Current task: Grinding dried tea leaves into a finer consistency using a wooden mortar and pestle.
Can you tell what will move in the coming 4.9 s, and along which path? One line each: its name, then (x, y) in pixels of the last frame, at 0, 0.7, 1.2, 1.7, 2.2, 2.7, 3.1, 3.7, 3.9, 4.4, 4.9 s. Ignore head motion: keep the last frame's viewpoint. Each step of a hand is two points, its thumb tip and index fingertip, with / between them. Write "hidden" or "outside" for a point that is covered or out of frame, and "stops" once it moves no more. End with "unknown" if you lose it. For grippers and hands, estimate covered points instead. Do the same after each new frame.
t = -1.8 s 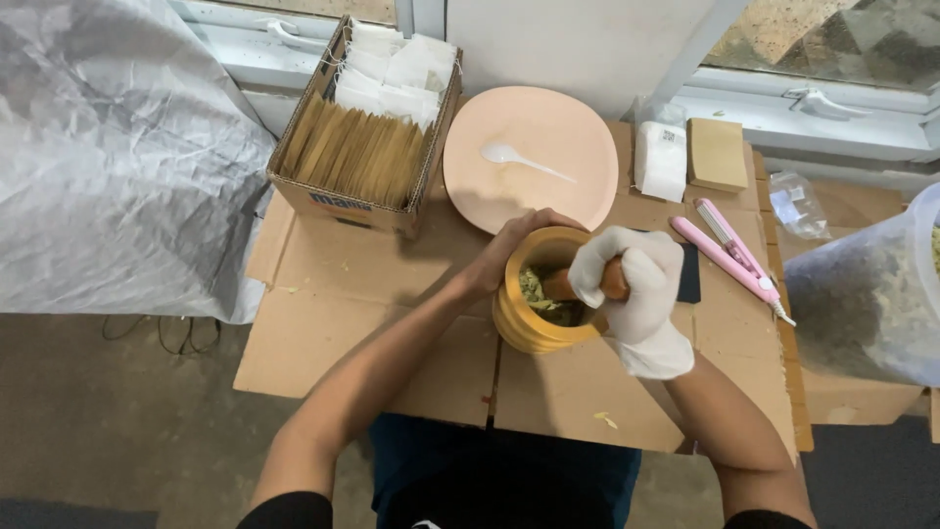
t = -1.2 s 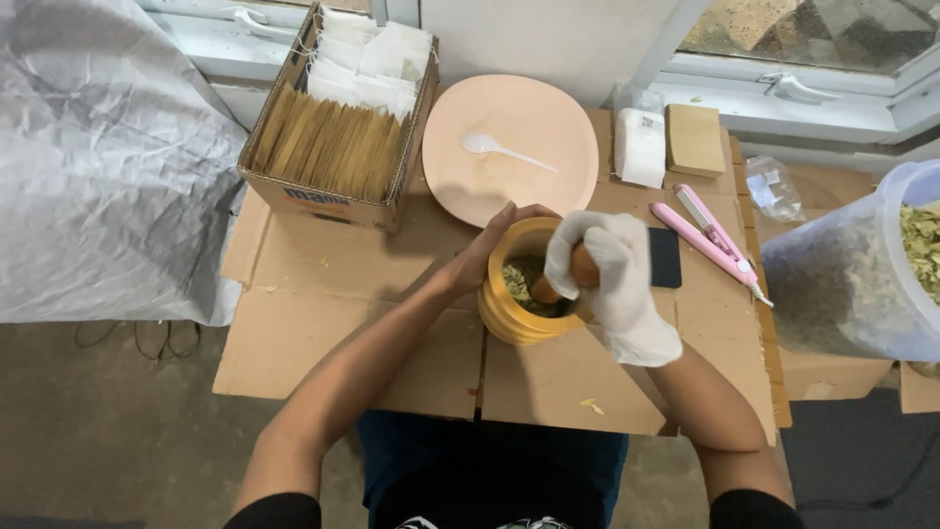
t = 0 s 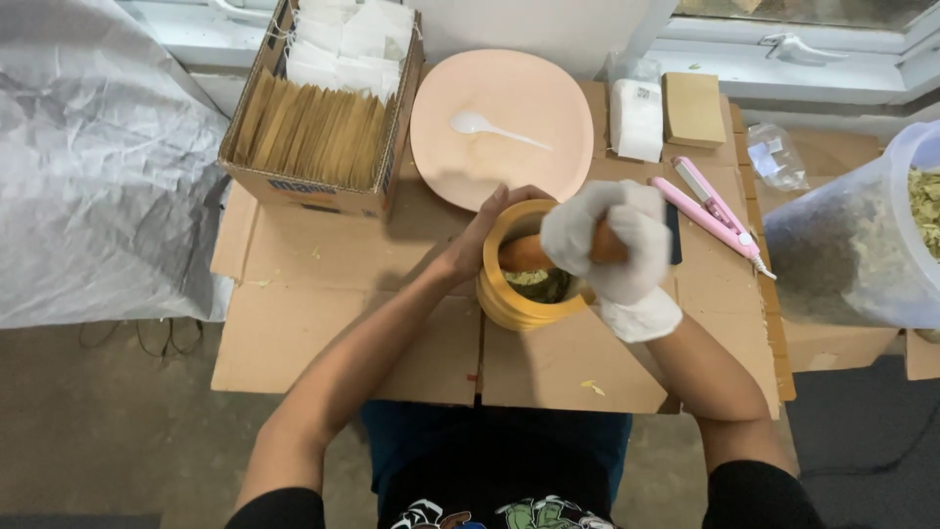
brown wooden pestle: (562, 250) (601, 270) (569, 244) (559, 242) (583, 248) (565, 250) (567, 233) (549, 236) (558, 232) (564, 250) (555, 248)
left hand: (496, 183)/(560, 206) (497, 199)/(559, 193) (485, 184)/(550, 184) (505, 186)/(552, 184) (516, 199)/(551, 183) (515, 204)/(560, 191) (518, 204)/(563, 190) (519, 207)/(557, 193) (518, 208)/(562, 196) (514, 203)/(561, 200) (518, 207)/(558, 206)
right hand: (651, 246)/(602, 263) (607, 272)/(583, 299) (527, 230)/(537, 239) (527, 220)/(529, 224) (572, 206)/(558, 220) (549, 229)/(552, 215) (545, 205)/(555, 199) (535, 192)/(533, 201) (543, 184)/(534, 204) (513, 233)/(531, 234) (532, 223)/(558, 243)

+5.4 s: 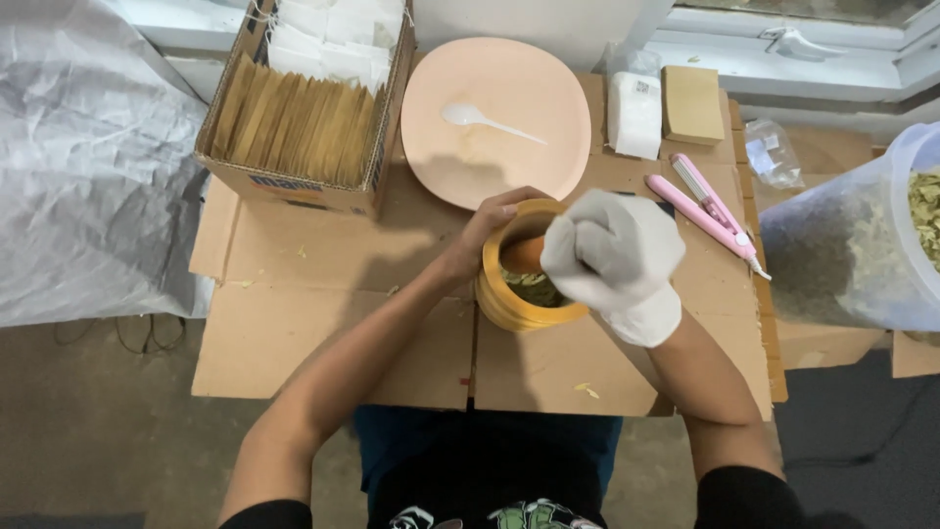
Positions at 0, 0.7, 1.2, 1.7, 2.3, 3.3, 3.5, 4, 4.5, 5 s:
yellow wooden mortar: (530, 266) (533, 268) (534, 266) (534, 268) (535, 268) (542, 277) (547, 278) (544, 275) (531, 279) (529, 320)
brown wooden pestle: (564, 250) (573, 260) (578, 250) (575, 256) (586, 258) (576, 277) (578, 258) (575, 271) (572, 292) (564, 348)
left hand: (516, 211)/(561, 205) (516, 210)/(561, 209) (516, 208)/(561, 204) (516, 210)/(562, 213) (520, 206)/(559, 218) (527, 221)/(567, 223) (529, 219)/(568, 217) (521, 219)/(563, 211) (511, 228)/(559, 205) (500, 274)/(538, 244)
right hand: (560, 229)/(599, 266) (554, 231)/(589, 270) (574, 213)/(605, 263) (568, 236)/(606, 278) (601, 225)/(629, 274) (559, 223)/(597, 278) (579, 233)/(615, 275) (563, 242)/(593, 259) (599, 243)/(580, 295) (566, 323)/(560, 365)

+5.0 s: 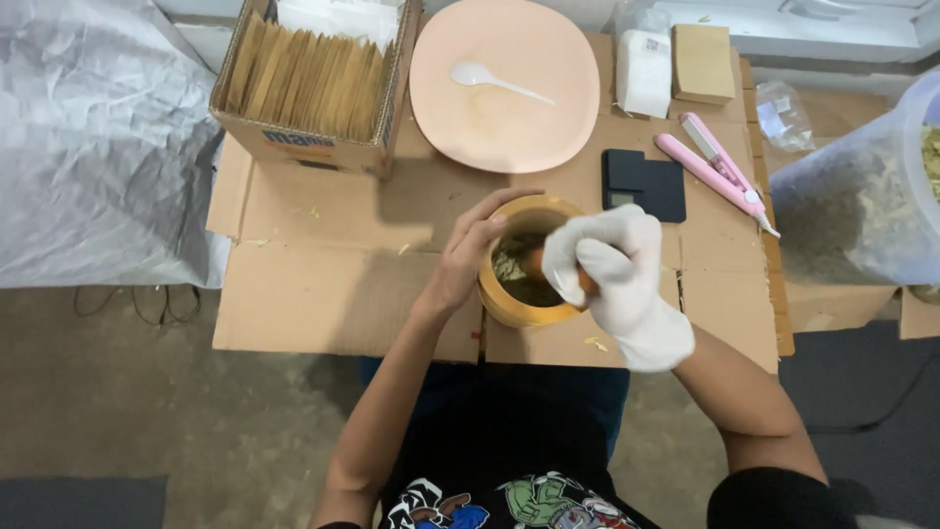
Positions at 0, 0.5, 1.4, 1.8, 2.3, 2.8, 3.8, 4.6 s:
brown wooden pestle: (567, 272) (562, 274) (605, 264) (562, 272) (573, 260) (572, 237) (582, 265) (606, 274)
left hand: (505, 217)/(543, 188) (495, 223)/(524, 193) (485, 235)/(501, 203) (487, 239)/(503, 196) (497, 242)/(510, 197) (509, 216)/(549, 183) (498, 237)/(517, 199) (498, 236)/(533, 191)
right hand: (569, 243)/(564, 293) (544, 267)/(542, 314) (674, 253)/(638, 292) (583, 241)/(568, 288) (567, 233)/(543, 265) (620, 193)/(583, 235) (627, 240)/(586, 277) (687, 216)/(647, 263)

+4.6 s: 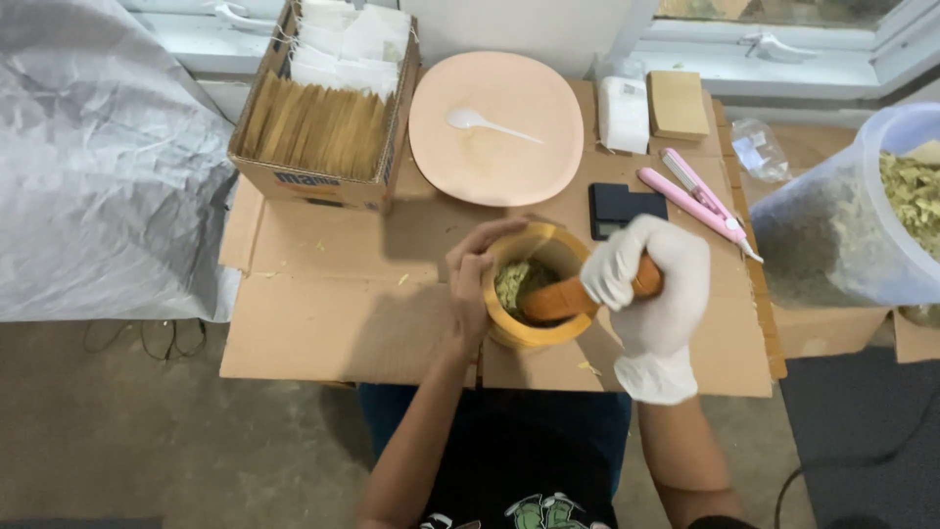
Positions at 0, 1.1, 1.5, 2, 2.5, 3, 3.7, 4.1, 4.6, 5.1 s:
yellow wooden mortar: (536, 285) (537, 293) (537, 293) (538, 294) (537, 302) (532, 298) (539, 309) (537, 310) (545, 313) (551, 313)
brown wooden pestle: (590, 289) (559, 289) (570, 307) (583, 296) (592, 312) (567, 306) (576, 304) (563, 303) (564, 305) (611, 299)
left hand: (493, 258)/(525, 218) (490, 277)/(524, 246) (531, 253)/(548, 206) (490, 223)/(538, 221) (507, 238)/(539, 219) (468, 245)/(525, 233) (489, 283)/(502, 267) (483, 296)/(488, 280) (507, 313)/(485, 290) (519, 252)/(566, 249)
right hand: (660, 235)/(628, 279) (600, 237)/(576, 276) (606, 272)/(583, 310) (645, 243)/(631, 291) (687, 286)/(645, 318) (615, 287)/(587, 318) (639, 255)/(614, 299) (637, 265)/(604, 306) (587, 256)/(586, 295) (702, 259)/(632, 303)

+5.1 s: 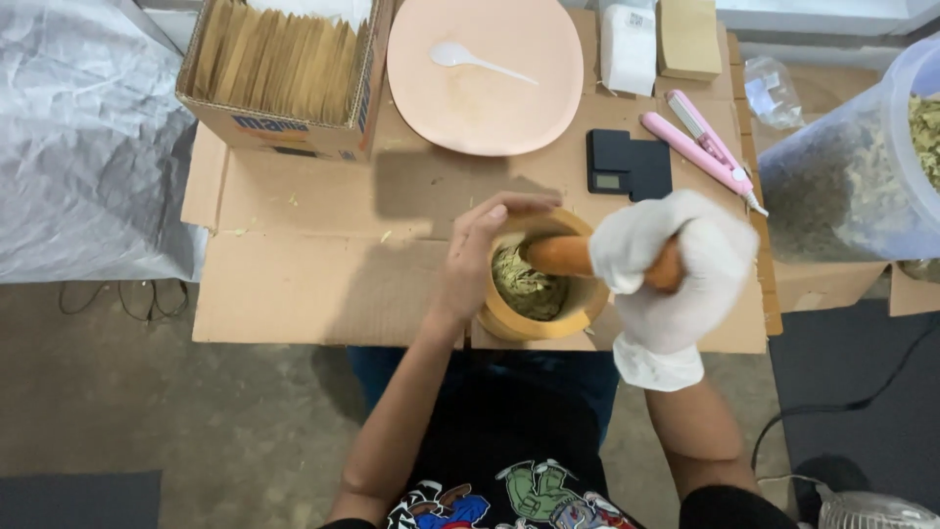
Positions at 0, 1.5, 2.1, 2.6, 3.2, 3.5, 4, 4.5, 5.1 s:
yellow wooden mortar: (539, 275) (525, 281) (520, 262) stops
brown wooden pestle: (605, 260) (541, 274) (559, 251) (568, 233) (534, 262) (535, 242) (572, 260) (553, 255) (554, 266)
left hand: (504, 208)/(556, 204) (492, 231)/(548, 212) (466, 242)/(495, 197) (469, 237)/(486, 201) (465, 236)/(492, 195) (463, 236)/(486, 199) (463, 237)/(488, 200) (465, 234)/(483, 201) (469, 238)/(490, 205)
right hand: (711, 213)/(628, 263) (550, 228)/(530, 263) (632, 210)/(567, 241) (636, 157)/(602, 210) (566, 214)/(539, 247) (571, 178)/(540, 215) (636, 216)/(587, 249) (607, 178)/(572, 217) (624, 213)/(553, 247)

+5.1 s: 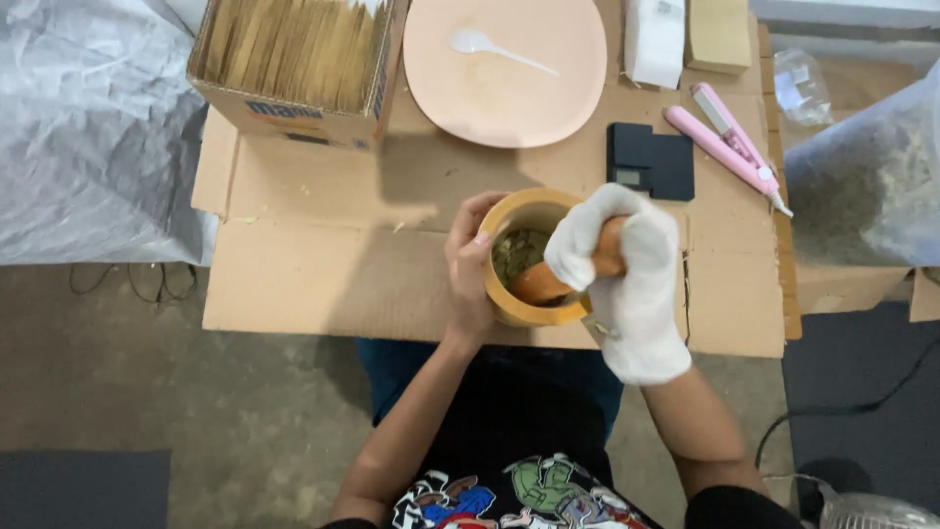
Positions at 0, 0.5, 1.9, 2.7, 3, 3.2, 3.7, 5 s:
brown wooden pestle: (574, 266) (567, 266) (586, 274) (583, 259) (579, 271) (597, 249) (583, 232) (593, 251)
left hand: (482, 232)/(503, 197) (477, 232)/(499, 195) (494, 234)/(543, 181) stops
right hand: (652, 214)/(572, 245) (623, 201)/(572, 242) (622, 205)/(580, 253) (633, 215)/(597, 250) (636, 218)/(584, 270) (648, 201)/(586, 251) (589, 165)/(546, 216) (591, 189)/(559, 240)

